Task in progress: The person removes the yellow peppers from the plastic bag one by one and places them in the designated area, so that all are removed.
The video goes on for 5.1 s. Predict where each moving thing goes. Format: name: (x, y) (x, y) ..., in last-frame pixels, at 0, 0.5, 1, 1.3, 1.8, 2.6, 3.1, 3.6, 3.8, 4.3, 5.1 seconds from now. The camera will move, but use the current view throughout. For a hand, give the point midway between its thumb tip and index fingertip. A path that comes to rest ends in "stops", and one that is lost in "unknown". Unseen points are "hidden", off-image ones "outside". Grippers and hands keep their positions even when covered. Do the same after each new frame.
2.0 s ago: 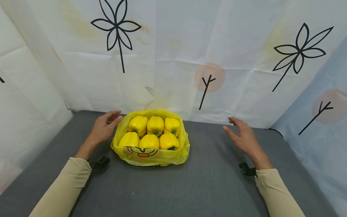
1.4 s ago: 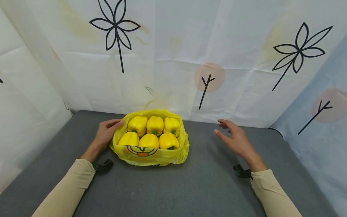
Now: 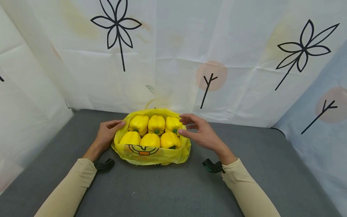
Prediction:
yellow bell pepper: (170, 141) (170, 141) (170, 141) (170, 141) (170, 144) (174, 137) (183, 127) (198, 119) (201, 122) (205, 126) (205, 125)
right hand: (178, 125) (171, 134) (170, 138) (169, 140) (168, 144) (172, 137) (181, 127) (196, 119) (199, 120) (204, 123) (207, 123)

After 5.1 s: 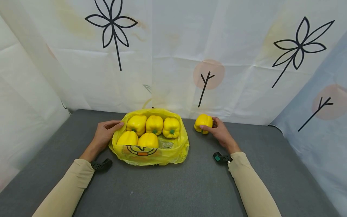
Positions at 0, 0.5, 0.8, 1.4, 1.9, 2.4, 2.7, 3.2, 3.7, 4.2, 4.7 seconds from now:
right hand: (205, 122) (202, 122) (204, 121) (203, 121) (202, 121) (202, 121) (203, 121) (204, 120) (208, 115) (208, 111) (202, 110)

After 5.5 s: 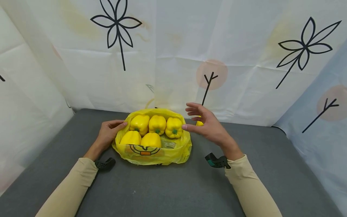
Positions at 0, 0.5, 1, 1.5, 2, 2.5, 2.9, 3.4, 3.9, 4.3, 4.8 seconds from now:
yellow bell pepper: (151, 141) (151, 141) (151, 141) (151, 141) (150, 143) (149, 145) (150, 145) (158, 135) (176, 121) (193, 114) (211, 111)
right hand: (184, 116) (165, 120) (158, 128) (152, 136) (150, 142) (149, 145) (150, 145) (158, 134) (177, 121) (193, 114) (213, 110)

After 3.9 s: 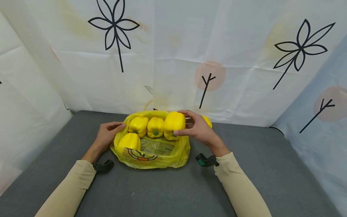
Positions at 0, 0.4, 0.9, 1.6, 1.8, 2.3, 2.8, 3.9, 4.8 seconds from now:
yellow bell pepper: (175, 122) (191, 115) (209, 112) (222, 121) (221, 125) (220, 128) stops
right hand: (175, 122) (191, 115) (211, 110) (224, 118) (223, 121) (222, 124) (221, 123) (221, 121) (222, 118)

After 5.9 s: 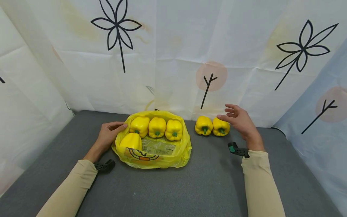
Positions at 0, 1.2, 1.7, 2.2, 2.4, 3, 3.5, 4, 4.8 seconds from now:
right hand: (222, 110) (199, 113) (183, 112) (165, 110) (161, 110) (150, 115) (142, 123) (133, 135) (131, 140)

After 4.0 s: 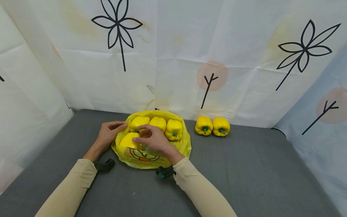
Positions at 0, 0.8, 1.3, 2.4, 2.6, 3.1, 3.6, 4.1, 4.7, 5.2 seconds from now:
yellow bell pepper: (130, 142) (130, 142) (130, 144) (130, 144) (129, 144) (130, 143) (133, 138) (139, 127) (141, 125) (144, 122)
right hand: (133, 134) (131, 139) (128, 142) (128, 143) (128, 143) (129, 143) (132, 137) (139, 127) (141, 123) (145, 120)

